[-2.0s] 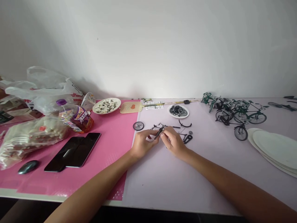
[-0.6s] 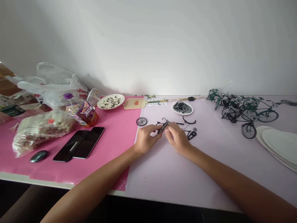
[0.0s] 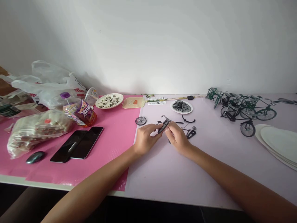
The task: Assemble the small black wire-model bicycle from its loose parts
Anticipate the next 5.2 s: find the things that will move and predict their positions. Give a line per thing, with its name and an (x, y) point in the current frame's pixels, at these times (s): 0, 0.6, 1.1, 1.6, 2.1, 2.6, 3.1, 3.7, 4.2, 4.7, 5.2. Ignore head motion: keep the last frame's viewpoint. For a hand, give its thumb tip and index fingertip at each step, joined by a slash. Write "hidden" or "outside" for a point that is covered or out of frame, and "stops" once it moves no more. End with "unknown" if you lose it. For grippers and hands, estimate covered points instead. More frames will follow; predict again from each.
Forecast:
right hand: (166, 128)/(168, 135) (165, 129)/(166, 132) (168, 127)/(168, 133) (166, 127)/(166, 130) (168, 126)/(165, 128) (169, 125)/(166, 129) (165, 127)/(164, 130) stops

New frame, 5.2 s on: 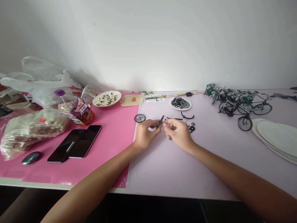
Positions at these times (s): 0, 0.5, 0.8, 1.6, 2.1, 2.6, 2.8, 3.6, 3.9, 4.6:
black model bicycle frame with front wheel: (160, 122) (160, 122) (160, 122) (160, 121) (155, 114) (153, 115) (154, 117) (156, 115) (152, 112) (154, 112)
left hand: (161, 126)/(162, 123) (160, 126)/(162, 122) (160, 126)/(162, 121) (160, 125)/(162, 121) (153, 118)/(150, 114) (149, 112)/(145, 111) (150, 113)/(146, 110) (161, 127)/(162, 123) (156, 122)/(156, 118) (154, 122)/(155, 120)
right hand: (163, 124)/(163, 127) (167, 123)/(165, 126) (167, 123)/(165, 126) (164, 124)/(163, 126) (165, 123)/(165, 125) (165, 122)/(165, 114) (166, 121)/(163, 118) (161, 126)/(162, 123) (168, 120)/(168, 117) (180, 119)/(183, 120)

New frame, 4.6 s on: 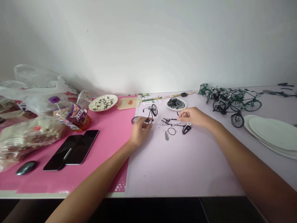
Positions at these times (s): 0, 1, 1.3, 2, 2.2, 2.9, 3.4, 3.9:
small bent black wire part: (178, 125) (168, 125) (164, 126) (158, 127) (155, 127) (155, 127) (156, 129) (157, 131)
left hand: (151, 124)/(152, 121) (148, 121)/(141, 128) (153, 121)/(151, 121) (158, 123)/(155, 126) (157, 123)/(154, 126) (157, 123)/(155, 125) (157, 125)/(156, 125) (158, 126)/(157, 126)
right hand: (177, 119)/(180, 120) (172, 117)/(174, 119) (164, 121)/(165, 123) (165, 126)/(165, 127) (163, 128)/(164, 129) (161, 126)/(161, 128) (168, 126)/(164, 129) (168, 127)/(167, 129)

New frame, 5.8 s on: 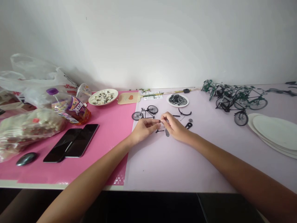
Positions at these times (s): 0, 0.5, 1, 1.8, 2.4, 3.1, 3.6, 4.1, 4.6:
small bent black wire part: (160, 130) (158, 130) (160, 129) (156, 125) (156, 127) (161, 132) stops
left hand: (162, 125)/(162, 124) (162, 126)/(162, 124) (162, 125)/(162, 124) (157, 120)/(156, 120) (158, 121)/(156, 121) (163, 127)/(162, 125) stops
right hand: (162, 121)/(163, 122) (162, 121)/(163, 123) (162, 122)/(163, 122) (169, 125)/(169, 125) (165, 129)/(167, 131) (164, 121)/(164, 124) (164, 122)/(164, 124) (163, 122)/(163, 124) (161, 122)/(161, 123)

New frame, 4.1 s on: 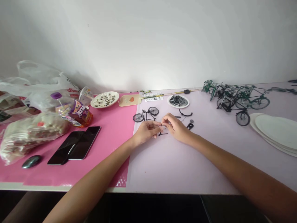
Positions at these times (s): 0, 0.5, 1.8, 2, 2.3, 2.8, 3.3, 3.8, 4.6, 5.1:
small bent black wire part: (162, 133) (161, 132) (161, 130) (161, 131) (161, 131) (160, 130) (161, 130) (160, 128) (158, 126) (161, 129)

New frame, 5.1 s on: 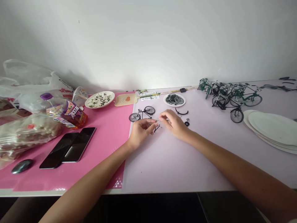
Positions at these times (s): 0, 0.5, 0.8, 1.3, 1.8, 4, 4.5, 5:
small bent black wire part: (157, 128) (155, 129) (155, 126) (155, 125) (155, 127) (160, 119) (160, 120) (160, 117)
thin black mini screwdriver: (170, 113) (169, 112) (167, 112) (162, 116) (161, 120) (166, 114) (166, 114) (169, 111)
right hand: (160, 119)/(160, 121) (171, 112)/(171, 116) (169, 111)/(164, 114) (166, 114)/(162, 116) (162, 116)/(167, 125) (158, 122)/(170, 122) (158, 122)/(168, 122) (160, 118)/(170, 119)

